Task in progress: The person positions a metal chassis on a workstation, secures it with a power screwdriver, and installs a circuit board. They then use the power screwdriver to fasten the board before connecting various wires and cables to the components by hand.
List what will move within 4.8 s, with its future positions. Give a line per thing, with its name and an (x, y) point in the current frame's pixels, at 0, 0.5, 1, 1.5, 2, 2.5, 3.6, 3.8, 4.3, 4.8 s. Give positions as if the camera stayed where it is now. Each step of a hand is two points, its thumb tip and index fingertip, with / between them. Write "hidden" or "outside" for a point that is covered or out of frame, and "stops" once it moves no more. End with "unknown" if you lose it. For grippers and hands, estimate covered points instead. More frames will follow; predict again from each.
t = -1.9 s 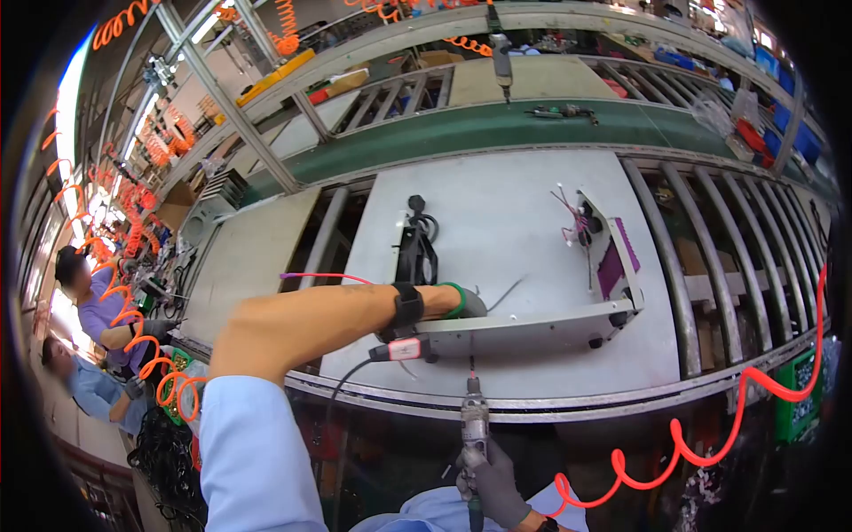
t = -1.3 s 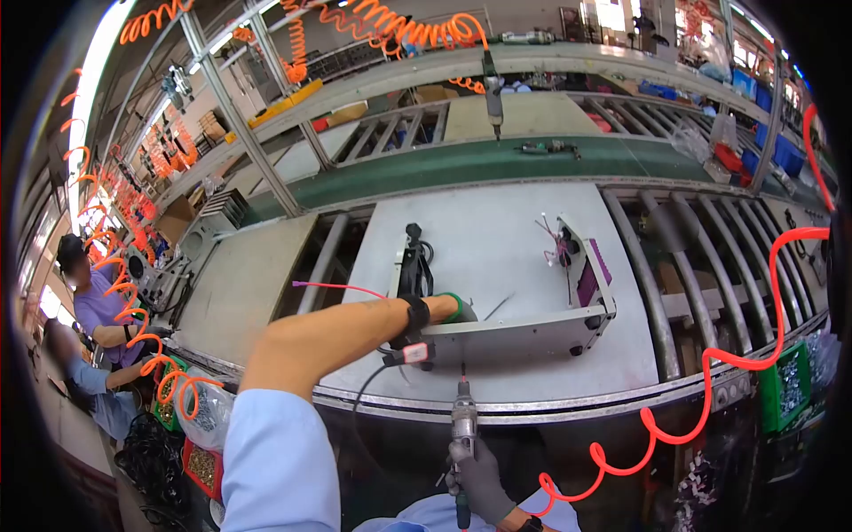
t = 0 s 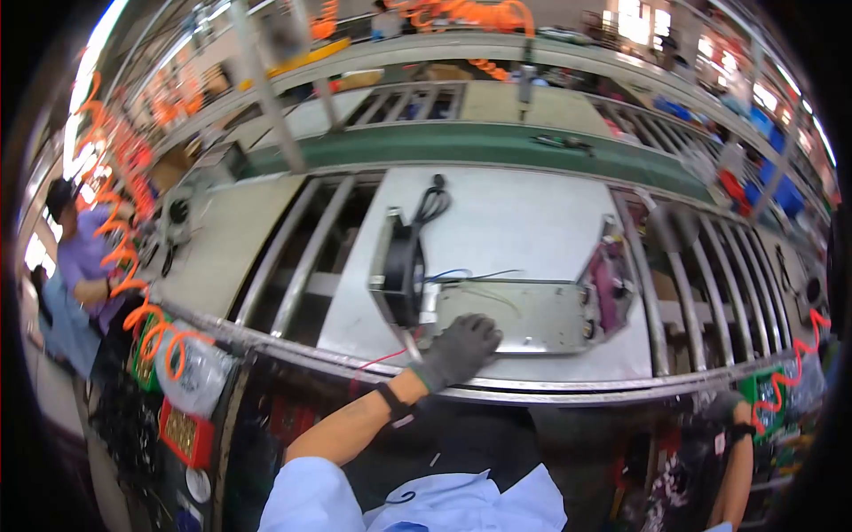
circuit board with blue capacitors: hidden (169, 513) (166, 511) (162, 476) (499, 332) (509, 303) (499, 310) stops
left hand: (496, 356)/(497, 337) (434, 422)/(428, 405) (175, 503)/(163, 504) (166, 487)/(144, 480) (487, 348)/(488, 297) (498, 312)/(507, 272) (506, 305)/(500, 270) (499, 357)/(488, 310) (470, 368)/(467, 342) (472, 370)/(467, 344)
right hand: (713, 415)/(720, 406) (594, 396)/(602, 379) (513, 278)/(506, 260) (507, 279)/(496, 259) (562, 345)/(557, 321) (533, 340)/(536, 317) (549, 348)/(531, 320) (566, 351)/(550, 316) (548, 89)/(549, 87) (516, 91)/(530, 94)

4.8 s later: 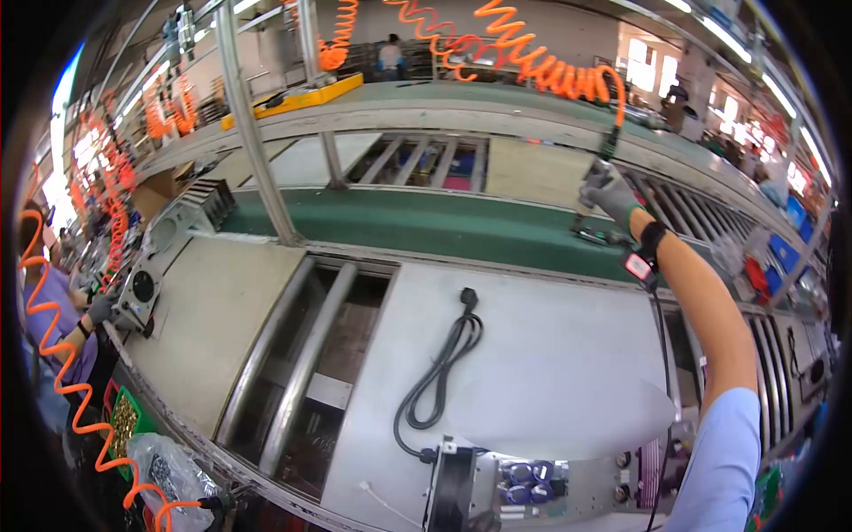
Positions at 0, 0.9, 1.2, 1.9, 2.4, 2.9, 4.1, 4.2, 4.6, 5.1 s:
gray pneumatic screwdriver with orange hose: (595, 184) (740, 511) (628, 527) (632, 528) outside outside (635, 522) (633, 515) (634, 513) outside
left hand: outside/(497, 522) outside unknown
right hand: (582, 191)/(593, 193) (703, 526)/(740, 444) outside/(602, 510) (595, 531)/(600, 526) outside/(617, 525) outside (601, 514)/(613, 508) (595, 509)/(607, 502) (596, 508)/(609, 502) outside

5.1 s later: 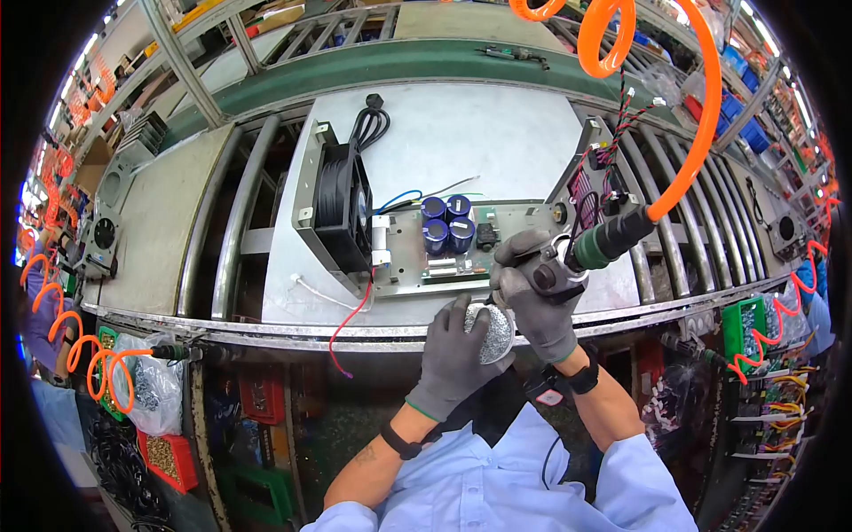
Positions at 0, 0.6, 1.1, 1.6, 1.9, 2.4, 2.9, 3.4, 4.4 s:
gray pneumatic screwdriver with orange hose: (552, 270) (504, 268) (348, 244) (322, 214) (344, 234) (531, 277) (535, 245) (498, 116) (516, 260)
right hand: (499, 275)/(510, 250) (481, 271)/(488, 250) (426, 229)/(432, 203) (397, 214)/(400, 194) (396, 224)/(399, 203) (491, 274)/(497, 246) (498, 250)/(511, 252) (498, 137)/(505, 125) (486, 268)/(496, 239)

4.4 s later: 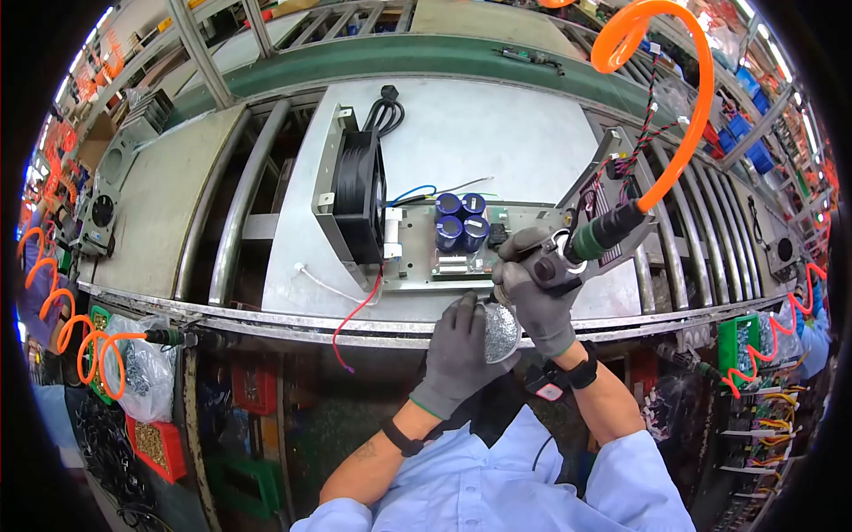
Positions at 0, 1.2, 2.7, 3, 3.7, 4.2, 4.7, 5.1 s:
gray pneumatic screwdriver with orange hose: (552, 263) (453, 109) outside (494, 1) stops
small round white dish of screws: (494, 332) (491, 330) (492, 322) (480, 336) (192, 519) (183, 498) stops
thin black wire: (462, 186) (462, 186) (462, 186) (462, 186) (459, 184) (444, 210) (464, 262) (476, 272)
yellow-green ground wire: hidden hidden hidden hidden hidden hidden (455, 267) (453, 222)
left hand: (513, 352)/(483, 304) (510, 352)/(486, 308) (509, 342)/(487, 290) (497, 363)/(473, 306) (202, 514)/(178, 525) (176, 464)/(152, 472) (429, 253)/(431, 218) (440, 216)/(438, 207)
right hand: (502, 269)/(514, 241) (418, 125)/(420, 114) (471, 14)/(484, 21) (400, 127)/(403, 129) (460, 181)/(463, 173) (449, 210)/(461, 225) (453, 240)/(453, 259) (474, 260)/(474, 278)

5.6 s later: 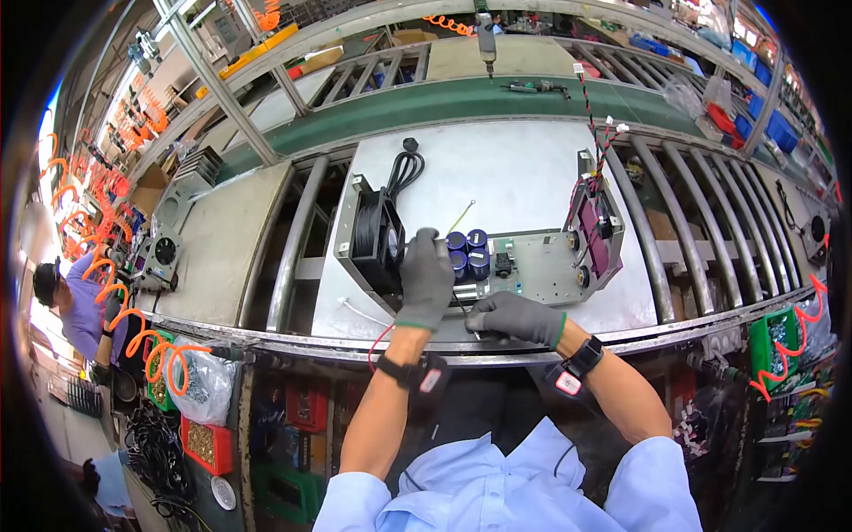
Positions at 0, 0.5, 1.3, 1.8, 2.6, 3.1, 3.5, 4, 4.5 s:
white wire: (365, 315) (365, 315) (365, 315) (365, 315) (414, 317) (455, 327) (471, 288) (453, 246) (451, 247)
thin black wire: (462, 309) (459, 281) (453, 281) (454, 285) (448, 286) (448, 286) hidden hidden hidden
left hand: (439, 243)/(436, 233) (444, 285)/(441, 255) (443, 287)/(439, 254) (444, 288)/(439, 256) (414, 334)/(407, 335) (458, 320)/(458, 333) (445, 279)/(435, 280) (445, 289)/(439, 264) (443, 291)/(439, 265)
right hand: (467, 325)/(482, 334) (481, 288)/(478, 280) (481, 290)/(474, 282) (483, 295)/(476, 288) (477, 296)/(481, 291) (497, 370)/(499, 369) (502, 348)/(508, 348) (489, 284)/(491, 278) (494, 291)/(487, 280)

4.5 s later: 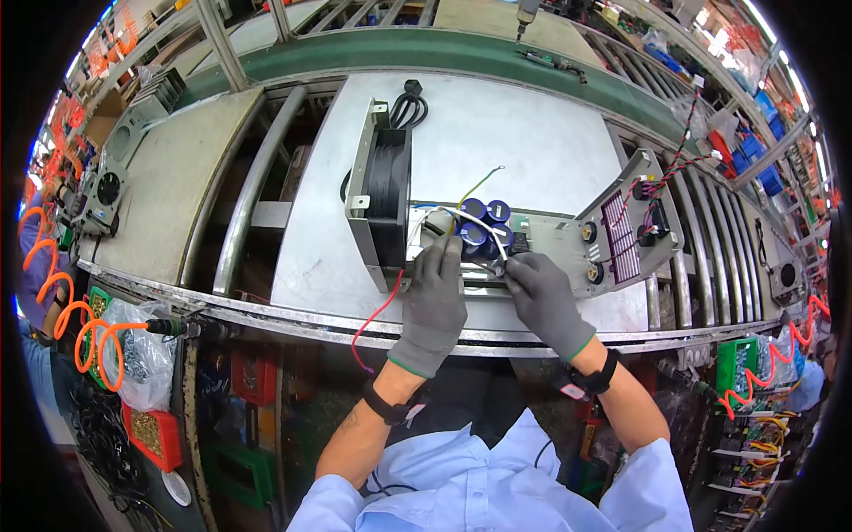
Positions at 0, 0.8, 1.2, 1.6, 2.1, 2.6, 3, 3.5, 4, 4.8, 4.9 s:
red wire: (367, 321) (367, 321) (367, 321) (367, 321) (369, 324) (396, 307) (393, 315) (427, 331) (468, 299) (473, 253) (473, 254)
white wire: (469, 217) (484, 233) stops
yellow-green ground wire: (479, 184) (479, 184) (461, 192) (453, 195) (489, 191) hidden hidden hidden (481, 185) stops
left hand: (455, 269)/(456, 237) (454, 231)/(454, 186) (456, 236)/(453, 220) (449, 248)/(450, 219) (435, 328)/(432, 295) (416, 343)/(399, 326) (405, 346)/(397, 324) (438, 349)/(442, 344) (485, 305)/(489, 314) (480, 301)/(484, 282) (479, 300)/(484, 284)
right hand: (512, 278)/(507, 264) (509, 201)/(511, 180) (467, 177)/(467, 177) (455, 188)/(460, 181) (484, 228)/(481, 213) (468, 186)/(468, 182) (439, 222)/(437, 215) (446, 211)/(437, 179) (534, 343)/(537, 339) (536, 251)/(534, 245) (536, 251)/(534, 245)

